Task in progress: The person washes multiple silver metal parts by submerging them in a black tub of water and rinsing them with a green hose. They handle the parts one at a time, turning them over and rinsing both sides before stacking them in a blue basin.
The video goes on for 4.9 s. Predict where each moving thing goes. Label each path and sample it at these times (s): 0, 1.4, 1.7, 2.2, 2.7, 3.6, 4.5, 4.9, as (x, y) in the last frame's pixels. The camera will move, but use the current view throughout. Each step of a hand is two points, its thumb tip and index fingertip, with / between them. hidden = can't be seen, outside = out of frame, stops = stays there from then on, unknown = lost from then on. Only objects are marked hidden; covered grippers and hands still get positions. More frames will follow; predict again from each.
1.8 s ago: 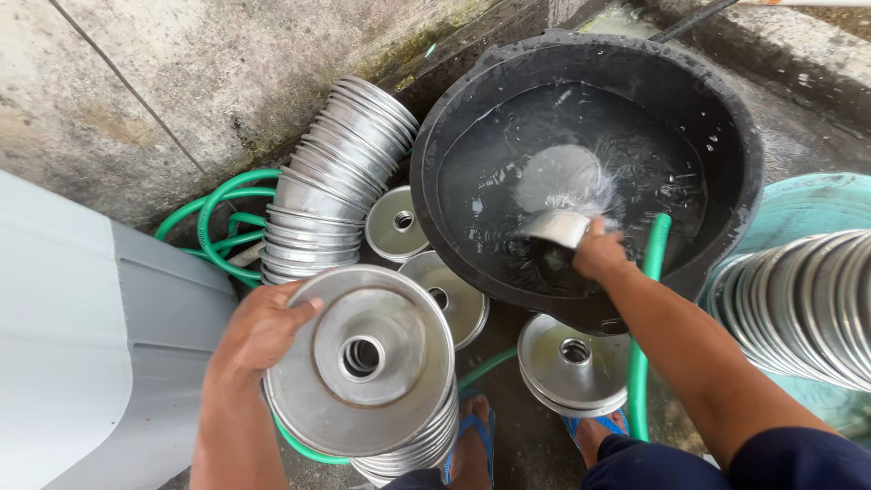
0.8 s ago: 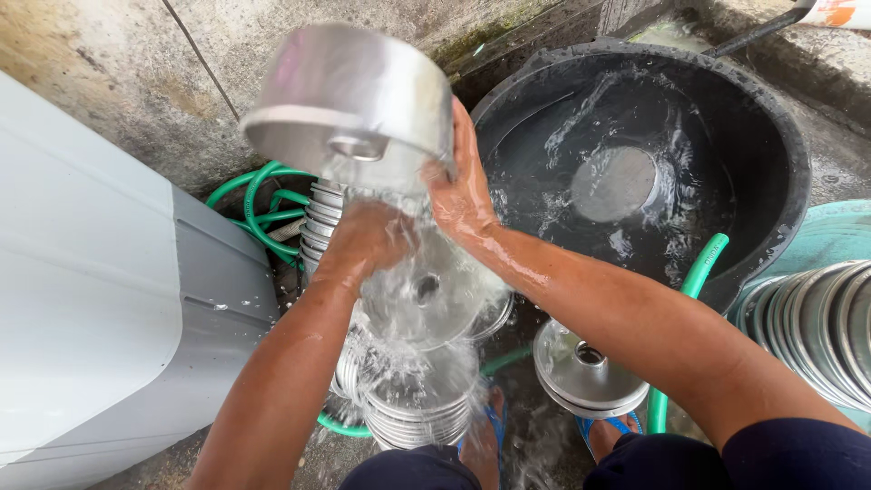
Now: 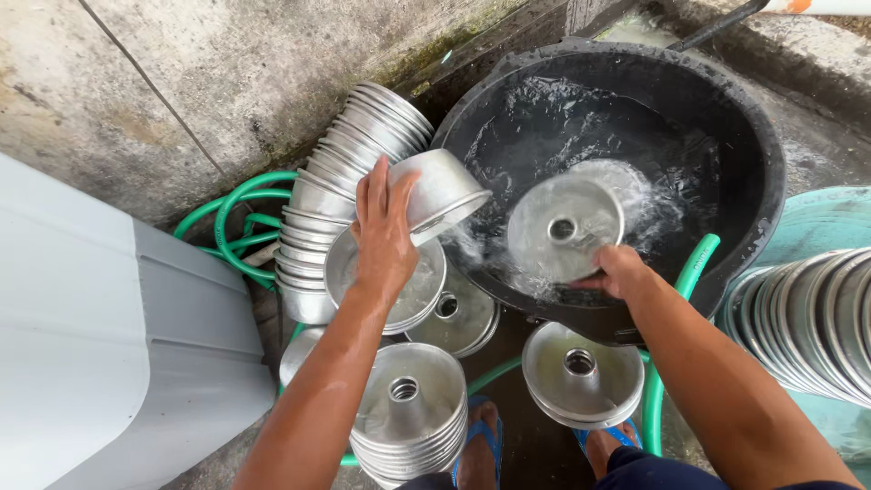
silver ring cake pan: (565, 227) (792, 156) outside outside outside outside outside outside
silver ring cake pan: (435, 195) (629, 108) outside outside outside hidden hidden hidden
plain round metal pan: (615, 188) (615, 188) (615, 188) (615, 188) (615, 188) (615, 188) (615, 188) (568, 226)
left hand: (403, 211)/(420, 169) (654, 129)/(581, 37) outside/(802, 53) outside outside (808, 249)/(785, 192) (355, 239)/(329, 217) (333, 268)/(330, 250)
right hand: (591, 254)/(585, 244) (806, 65)/(779, 50) outside outside outside outside (615, 227)/(613, 196) (591, 203)/(617, 200)

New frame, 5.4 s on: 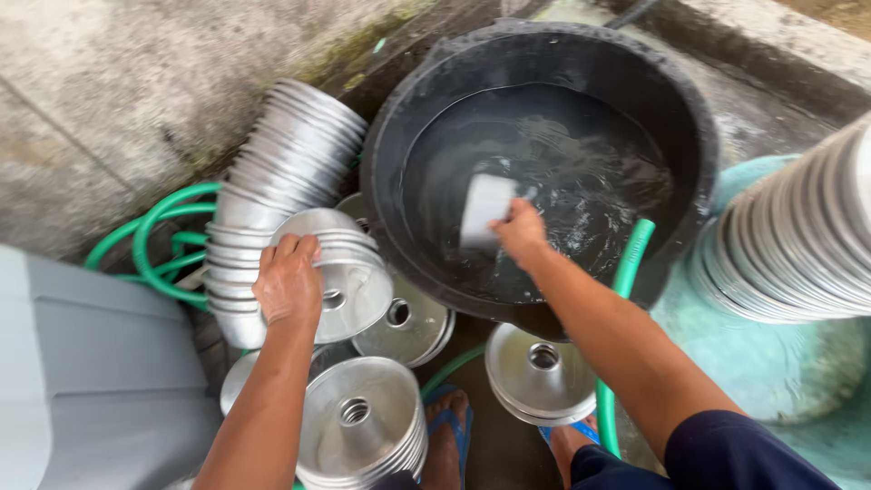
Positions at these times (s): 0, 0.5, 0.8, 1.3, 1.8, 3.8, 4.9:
plain round metal pan: (487, 212) (479, 259) (488, 265) (510, 235) (472, 229) (490, 114) (490, 114)
short stack of ring pans: (333, 276) (333, 293) (340, 318) (330, 270) (328, 302) (352, 304) (326, 336)
left hand: (307, 256)/(316, 254) (269, 267)/(260, 263) (280, 280)/(265, 278) (283, 275)/(290, 267) (303, 282)/(310, 279) (334, 257)/(325, 253) (309, 311)/(309, 256)
right hand: (484, 222)/(490, 206) (478, 224)/(470, 230) (525, 262)/(525, 270) (524, 209)/(527, 181) (499, 236)/(520, 222) (366, 360)/(378, 319) (394, 265)/(399, 260)

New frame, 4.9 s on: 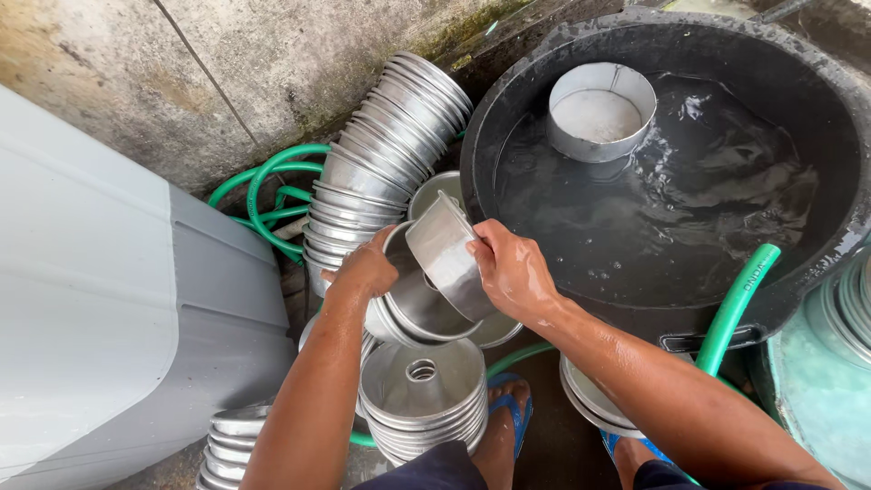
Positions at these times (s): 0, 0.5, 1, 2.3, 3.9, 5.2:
plain round metal pan: (602, 112) (602, 112) (602, 112) (589, 169) (568, 105) (536, 142)
green hose: (731, 310) (731, 310) (731, 310) (731, 310) (771, 306) (684, 373)
short stack of ring pans: (415, 297) (404, 260) stops
silver ring cake pan: (452, 256) (506, 209) (464, 223) (489, 203) (609, 236) (583, 244)
left hand: (385, 276)/(391, 225) (389, 218)/(397, 197) (392, 187)/(407, 197) (477, 162)/(457, 193) (569, 114)/(561, 170) (561, 144)/(542, 187)
right hand: (476, 245)/(481, 241) (573, 130)/(557, 144) (600, 206)/(602, 159) (605, 217)/(603, 210) (764, 315)/(744, 322) (639, 269)/(616, 260)

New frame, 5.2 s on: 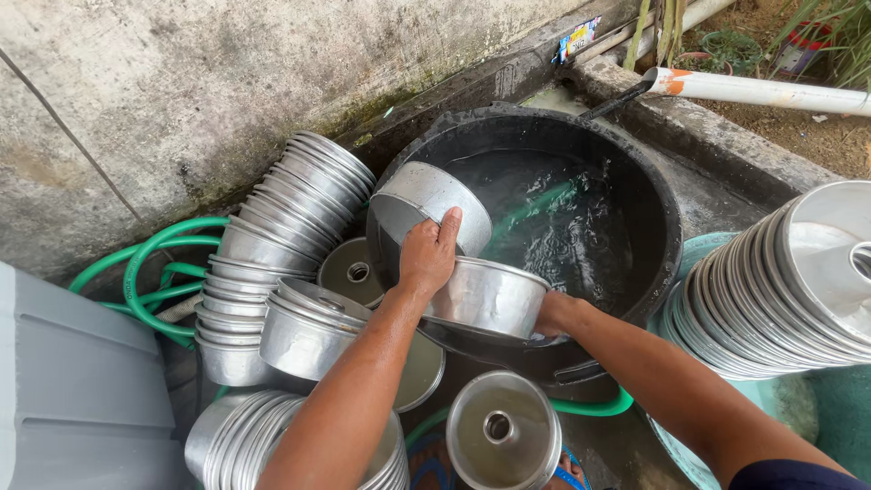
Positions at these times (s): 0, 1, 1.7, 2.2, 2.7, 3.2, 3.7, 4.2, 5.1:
plain round metal pan: (429, 211) (465, 182) (564, 229) (508, 122) (561, 266) (525, 263) (549, 270) (448, 223) (552, 225)
green hose: (585, 406) (513, 335) stops
short stack of ring pans: (313, 329) (313, 329) (313, 329) (313, 329) (313, 329) (313, 329) (306, 345) (354, 369) (342, 375)
silver ring cake pan: (487, 297) (478, 304) (465, 286) (476, 273) (677, 161) (774, 258) stops
silver ring cake pan: hidden hidden hidden hidden hidden hidden (300, 336) (351, 335) (311, 323)
left hand: (457, 210)/(445, 248) (486, 217)/(484, 220) (524, 294)/(501, 271) (493, 222)/(487, 227) (693, 173)/(668, 165) (742, 327)/(783, 296) (313, 366)/(319, 363) (366, 350)/(372, 333) (332, 278)/(298, 291)
right hand: (537, 315)/(518, 309) (489, 244)/(534, 179) (579, 266)/(579, 255) (549, 179)/(582, 133) (564, 265)/(605, 217) (571, 259)/(579, 230) (567, 282)/(592, 266) (482, 267)/(488, 233) (566, 260)/(582, 213)

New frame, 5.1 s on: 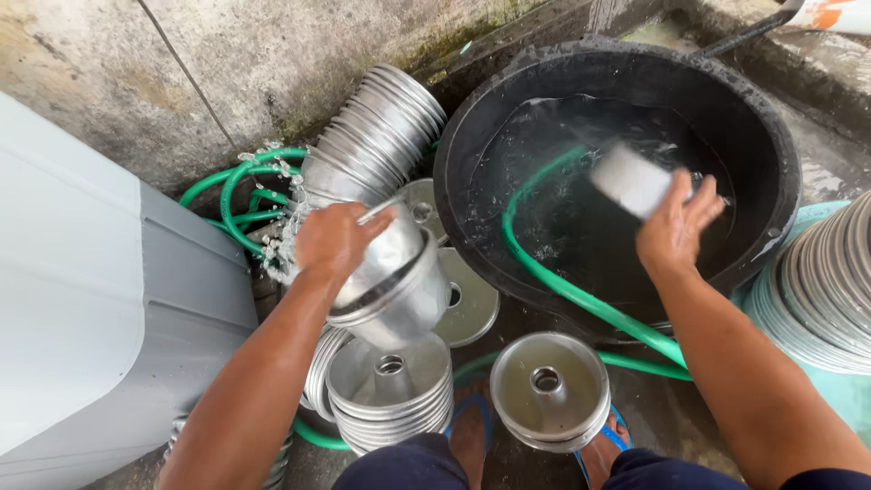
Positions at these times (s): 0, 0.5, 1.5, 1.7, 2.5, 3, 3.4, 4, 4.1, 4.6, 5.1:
plain round metal pan: (633, 181) (554, 153) (615, 231) (627, 220) (491, 185) (464, 205) (558, 173) (524, 176) (503, 152) (541, 163) (690, 163)
short stack of ring pans: (397, 299) (419, 302) (419, 302) (419, 302) (419, 297) (428, 294) (418, 298) (430, 322) (440, 339) (464, 368) (484, 207)
silver ring cake pan: (374, 256) (427, 229) outside outside stops
left hand: (396, 215)/(364, 224) (426, 160)/(417, 189) outside (860, 327)/outside (446, 300)/(450, 304) (482, 304)/(467, 302) (438, 278)/(439, 271) (446, 252)/(451, 251) (450, 239)/(455, 237) (430, 416)/(443, 394) (477, 182)/(466, 139)
right hand: (643, 221)/(672, 170) (563, 225)/(566, 193) (621, 228)/(655, 194) (649, 227)/(662, 202) (523, 245)/(537, 202) (503, 257)/(523, 207) (615, 199)/(612, 173) (542, 238)/(530, 222) (511, 227)/(502, 211) (536, 228)/(553, 201) (519, 201)/(501, 209)

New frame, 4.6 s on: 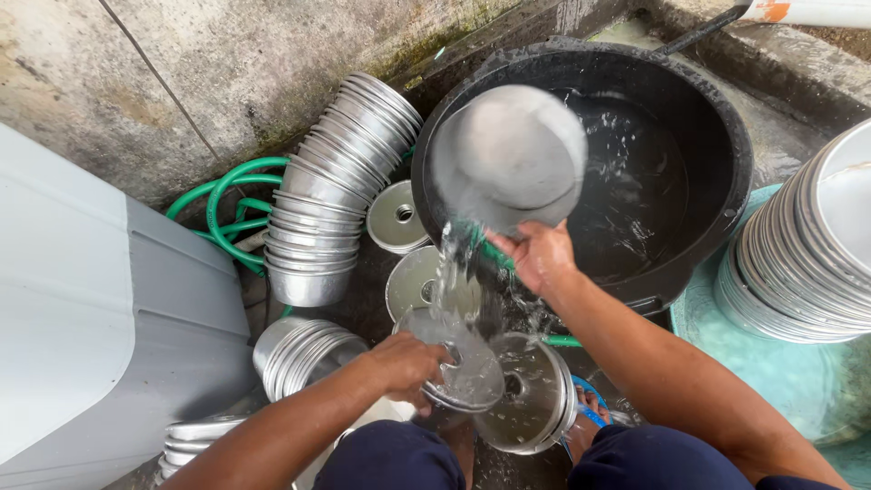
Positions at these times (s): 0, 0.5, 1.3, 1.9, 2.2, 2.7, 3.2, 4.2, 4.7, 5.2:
plain round metal pan: (509, 158) (631, 149) (631, 149) (631, 149) (631, 149) (631, 149) (631, 149) (631, 149) (562, 192) (548, 161)
short stack of ring pans: (452, 361) (458, 203) hidden hidden hidden hidden hidden hidden hidden hidden
silver ring cake pan: hidden (451, 203) (455, 177) (516, 241) (523, 241) (539, 104) outside hidden hidden hidden
silver ring cake pan: hidden (485, 199) (561, 212) (567, 261) (579, 234) (615, 172) outside hidden hidden hidden
small stack of ring pans: (429, 286) (429, 286) (429, 286) (429, 286) (429, 286) (429, 286) (429, 286) (435, 315) (436, 340) (438, 335)
left hand: (422, 411)/(435, 389) (455, 181)/(442, 140) (459, 181)/(410, 152) (532, 260)/(494, 206) (538, 237)/(485, 202) (568, 155)/(550, 71) (559, 213)/(562, 158) (441, 368)/(442, 361) (426, 314)/(414, 325) (411, 343)/(404, 342)
right hand: (515, 223)/(531, 196) (495, 197)/(480, 206) (578, 201)/(577, 201) (559, 283)/(561, 276) (580, 228)/(580, 229) (674, 145)/(653, 149) (860, 201)/outside (596, 205)/(574, 171) (574, 221)/(592, 206) (588, 212)/(582, 203)

